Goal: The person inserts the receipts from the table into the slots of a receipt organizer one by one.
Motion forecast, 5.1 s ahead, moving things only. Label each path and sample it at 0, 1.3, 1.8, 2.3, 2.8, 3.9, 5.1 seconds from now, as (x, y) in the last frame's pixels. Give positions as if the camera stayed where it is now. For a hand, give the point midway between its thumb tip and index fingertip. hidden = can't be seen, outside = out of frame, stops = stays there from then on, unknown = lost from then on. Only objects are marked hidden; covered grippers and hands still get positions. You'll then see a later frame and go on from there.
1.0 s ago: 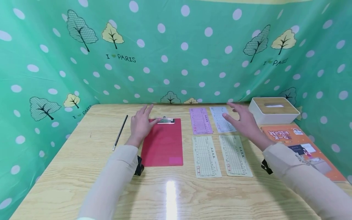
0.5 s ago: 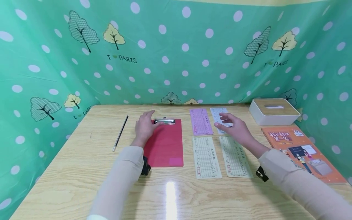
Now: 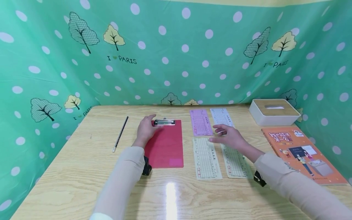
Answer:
left hand: (156, 121) (159, 122) (159, 124) stops
right hand: (210, 133) (206, 143) (206, 145) (207, 146) (207, 146) (206, 146) (207, 150)

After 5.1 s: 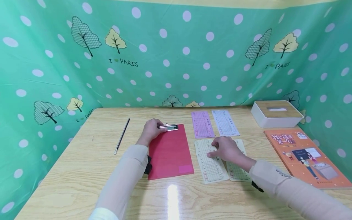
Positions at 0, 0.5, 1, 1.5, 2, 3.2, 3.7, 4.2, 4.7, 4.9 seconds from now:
cream receipt: (211, 161) (211, 161) (211, 161) (209, 159) (209, 160) (187, 149) (177, 149) (174, 148) (172, 148) (171, 147)
right hand: (209, 152) (209, 150) (212, 152) (211, 152) (209, 152) (184, 142) (173, 143) (169, 143) stops

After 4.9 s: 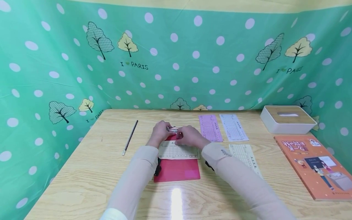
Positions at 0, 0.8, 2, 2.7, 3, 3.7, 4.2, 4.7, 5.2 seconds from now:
cream receipt: (179, 150) (178, 149) (176, 143) (176, 142) (176, 142) (176, 139) stops
right hand: (174, 143) (183, 149) (184, 142) (184, 140) (184, 141) (183, 138) (183, 137) (183, 135) (186, 132)

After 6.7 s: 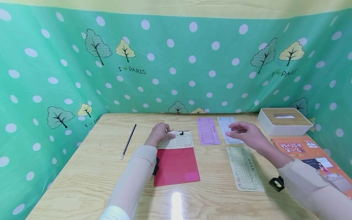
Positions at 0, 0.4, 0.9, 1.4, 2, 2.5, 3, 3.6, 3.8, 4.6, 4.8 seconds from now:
cream receipt: (244, 168) (244, 168) (244, 168) (243, 168) (245, 169) (244, 168) (246, 167) (241, 161) (235, 158) (195, 149) (189, 150)
right hand: (226, 130) (245, 143) (251, 158) (248, 162) (246, 163) (249, 161) (253, 160) (246, 152) (240, 147) (199, 139) (191, 141)

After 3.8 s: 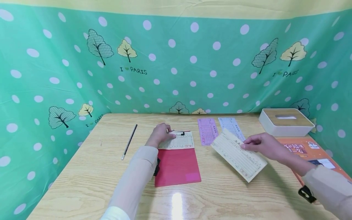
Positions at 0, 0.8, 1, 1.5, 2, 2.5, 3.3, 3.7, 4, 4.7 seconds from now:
cream receipt: (239, 155) (199, 148) (193, 149) (184, 149) (180, 151) (179, 150) (178, 149) (176, 146) stops
right hand: (241, 148) (200, 140) (192, 141) (181, 144) (177, 145) (175, 142) (185, 145) (183, 142) (182, 141) (182, 139)

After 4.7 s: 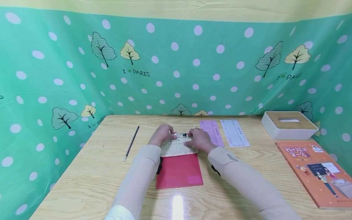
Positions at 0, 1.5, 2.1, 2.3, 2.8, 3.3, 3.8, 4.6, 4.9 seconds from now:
right hand: (184, 142) (185, 138) (185, 138) (186, 138) (203, 131) (216, 135) (217, 140) stops

